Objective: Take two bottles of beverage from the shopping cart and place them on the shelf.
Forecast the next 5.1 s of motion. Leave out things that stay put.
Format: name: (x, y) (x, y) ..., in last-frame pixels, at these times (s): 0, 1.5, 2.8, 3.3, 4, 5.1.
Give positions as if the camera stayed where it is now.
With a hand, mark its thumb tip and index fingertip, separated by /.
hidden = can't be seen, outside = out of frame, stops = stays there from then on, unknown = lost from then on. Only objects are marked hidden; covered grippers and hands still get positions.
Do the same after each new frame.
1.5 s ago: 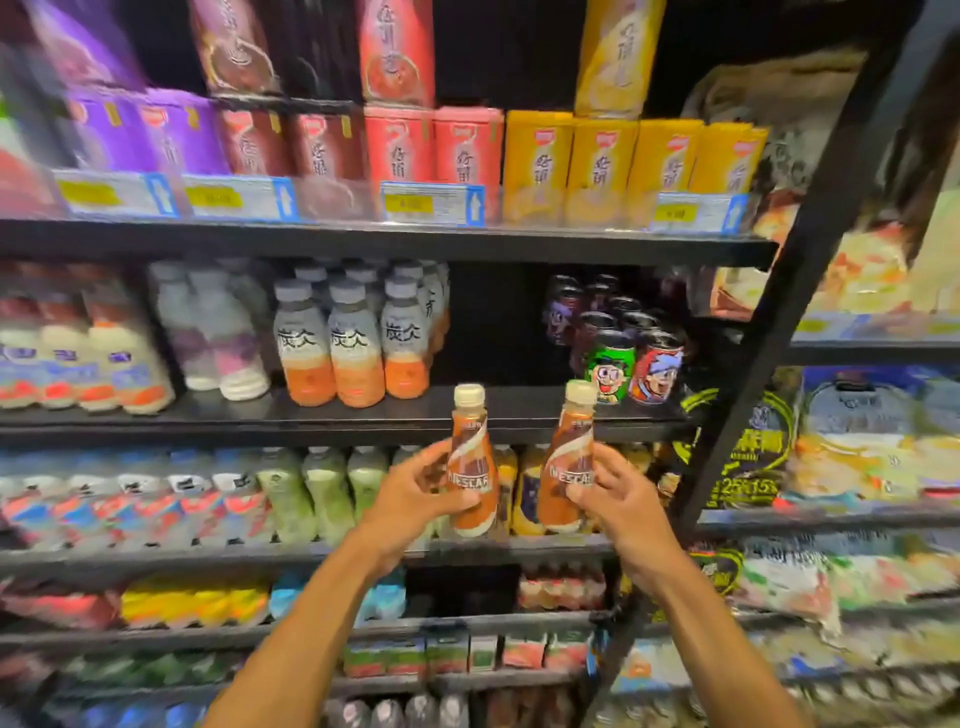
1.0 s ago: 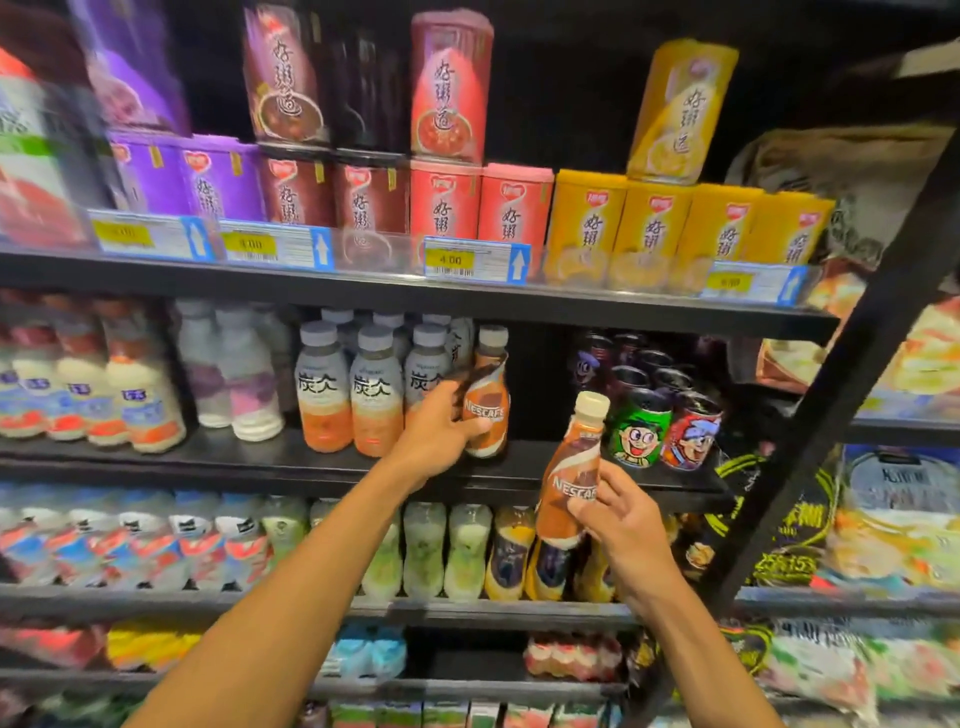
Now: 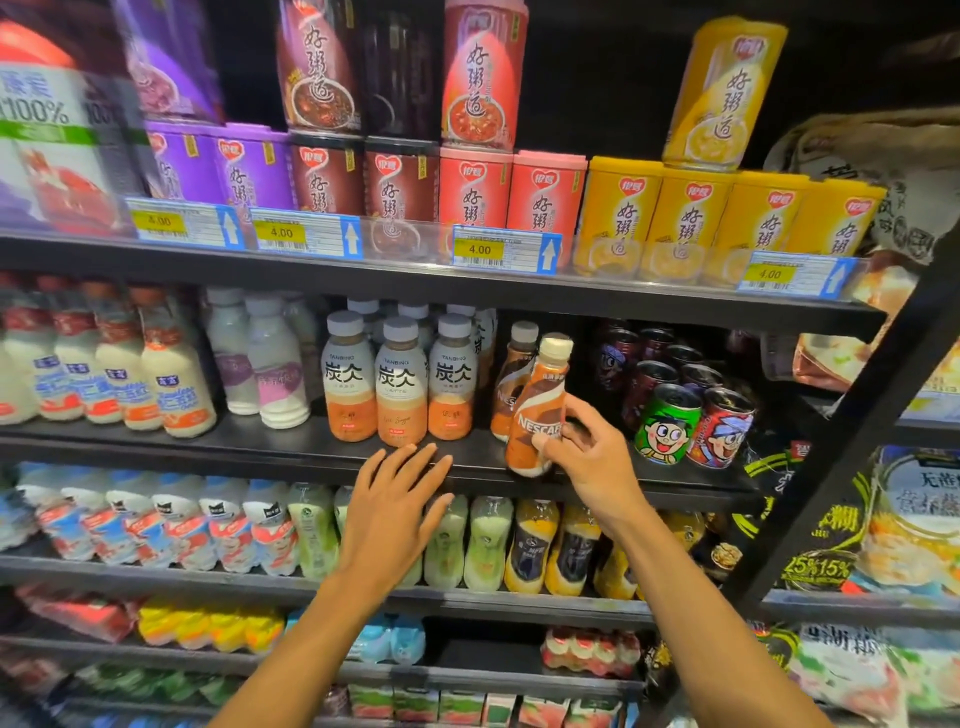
brown Nescafe coffee bottle: (538, 408) (509, 383) hidden hidden hidden hidden
left hand: (445, 495)/(443, 460) (439, 507)/(442, 460) outside outside outside outside
right hand: (539, 441)/(548, 400) (496, 436)/(509, 400) outside outside outside outside

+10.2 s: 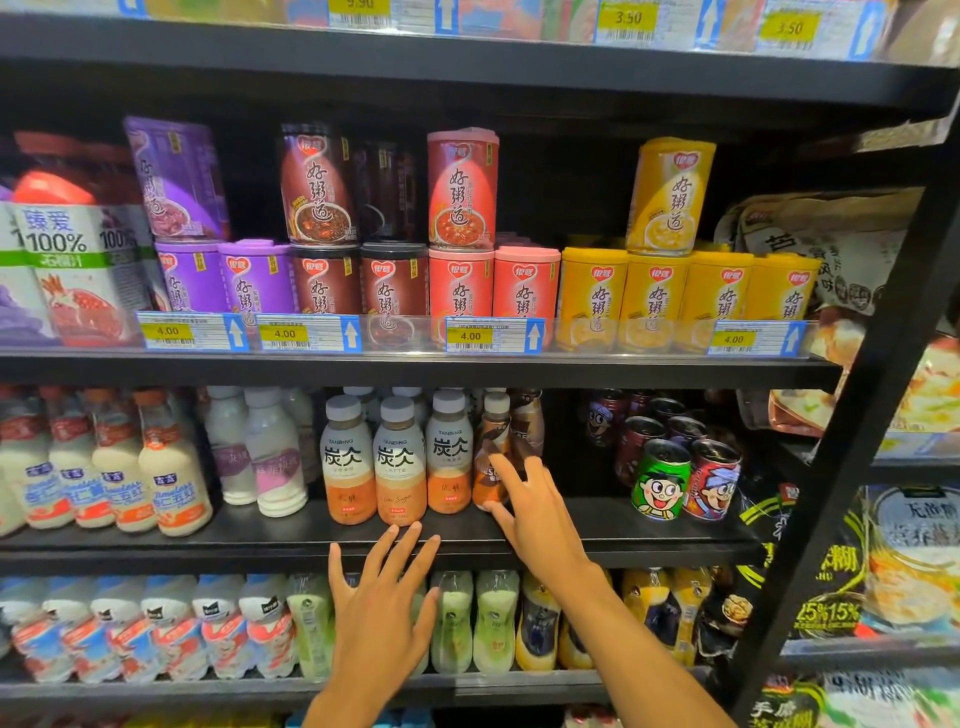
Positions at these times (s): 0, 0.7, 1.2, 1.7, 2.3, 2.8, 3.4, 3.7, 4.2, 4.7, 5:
brown Nescafe coffee bottle: (494, 453) (495, 431) stops
brown Nescafe coffee bottle: hidden hidden hidden outside outside outside outside outside outside outside (662, 726)
left hand: (434, 596)/(435, 547) (495, 646)/(500, 582) outside outside outside outside outside outside outside outside outside/(675, 720)
right hand: (488, 505)/(493, 454) (577, 562)/(595, 504) outside outside outside outside outside outside outside outside outside/(758, 720)

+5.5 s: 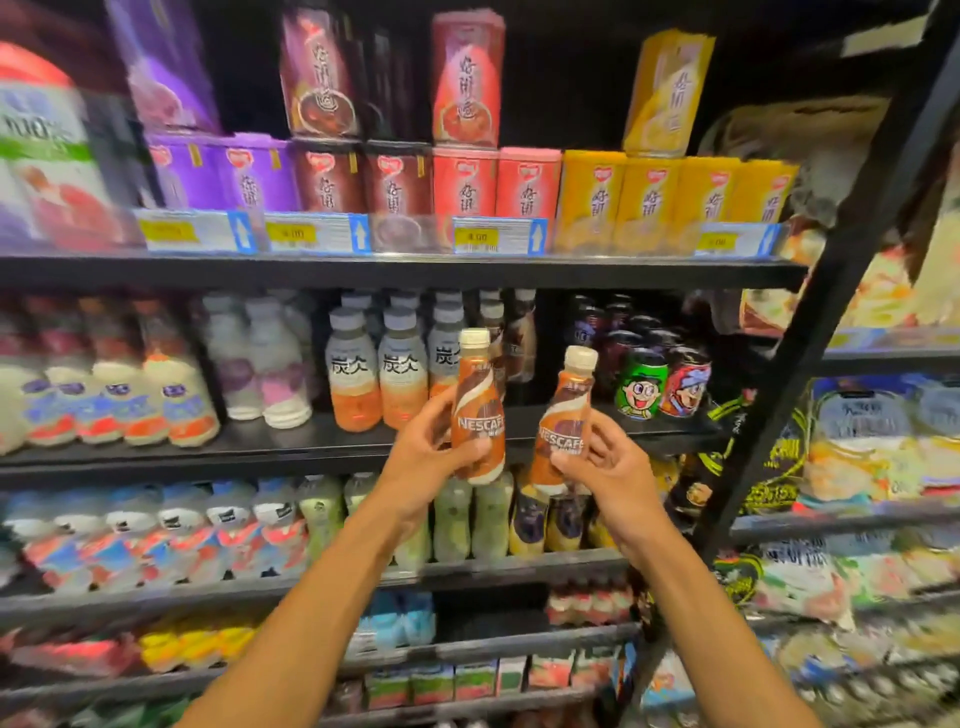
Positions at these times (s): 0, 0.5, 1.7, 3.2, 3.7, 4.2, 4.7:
brown Nescafe coffee bottle: (477, 410) (492, 383) stops
brown Nescafe coffee bottle: (564, 423) (555, 381) (530, 359) hidden hidden hidden hidden
left hand: (493, 449)/(473, 391) (502, 412)/(485, 362) (465, 459)/(456, 434) (826, 722)/(836, 670) outside outside outside
right hand: (552, 459)/(563, 417) (545, 412)/(556, 370) (533, 414)/(533, 364) outside outside outside outside

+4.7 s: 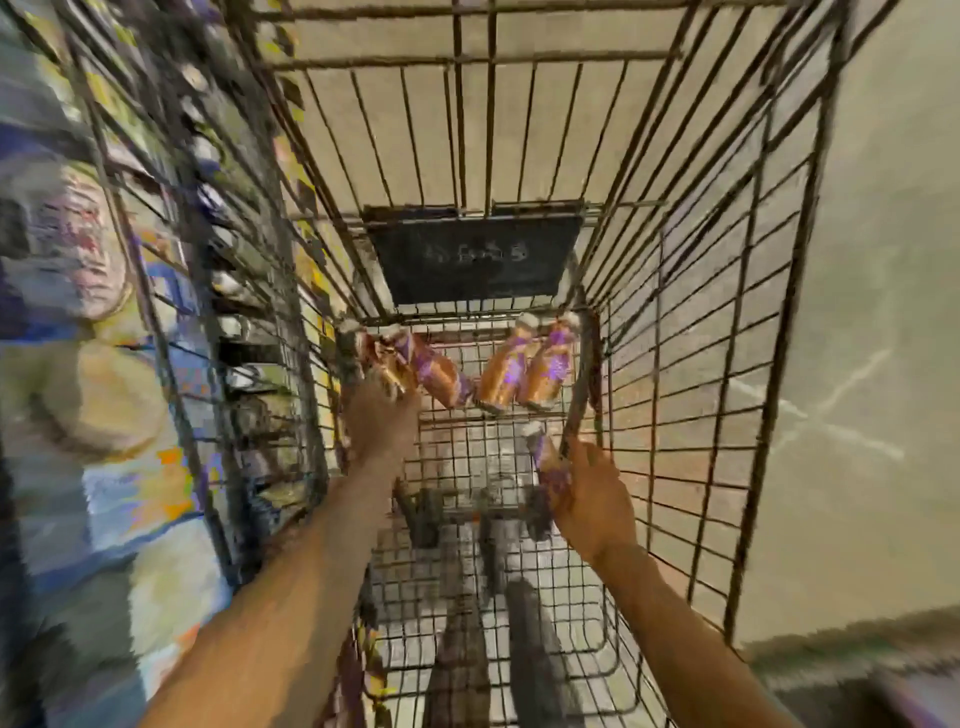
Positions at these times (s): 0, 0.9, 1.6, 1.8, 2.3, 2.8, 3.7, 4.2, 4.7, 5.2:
brown Nescafe coffee bottle: (381, 365) (407, 476) hidden hidden hidden hidden hidden hidden hidden hidden
left hand: (422, 387)/(406, 382) (432, 570)/(408, 512) unknown
right hand: (545, 488)/(564, 445) (527, 497)/(531, 443) unknown

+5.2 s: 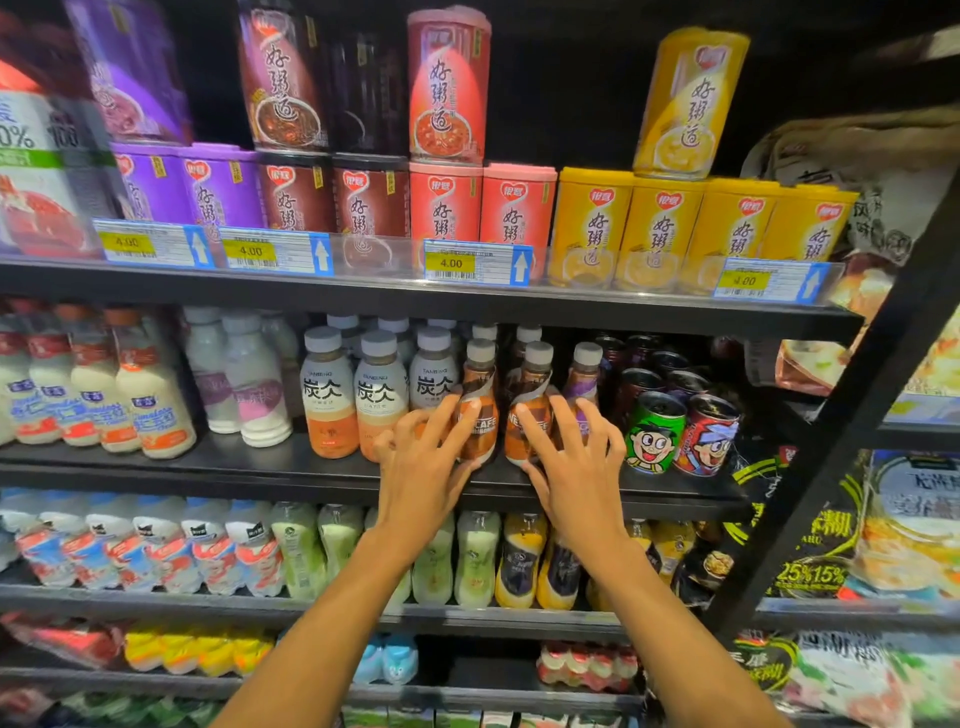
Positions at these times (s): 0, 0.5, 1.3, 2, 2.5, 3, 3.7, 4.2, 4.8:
brown Nescafe coffee bottle: (477, 404) (480, 397) hidden hidden hidden hidden hidden hidden (523, 417)
brown Nescafe coffee bottle: (530, 405) (528, 400) hidden hidden hidden hidden hidden hidden (568, 417)
purple-label Nescafe coffee bottle: (579, 398) (578, 397) hidden hidden hidden hidden hidden hidden (615, 420)
purple-label Nescafe coffee bottle: hidden hidden hidden outside outside outside outside outside (745, 607)
purple-label Nescafe coffee bottle: hidden hidden hidden outside outside outside outside outside (878, 655)
left hand: (467, 464)/(467, 403) (480, 463)/(472, 406) outside outside outside outside outside outside (750, 666)/(734, 596)
right hand: (534, 462)/(533, 406) (534, 461)/(539, 406) outside outside outside outside outside outside (855, 707)/(855, 643)

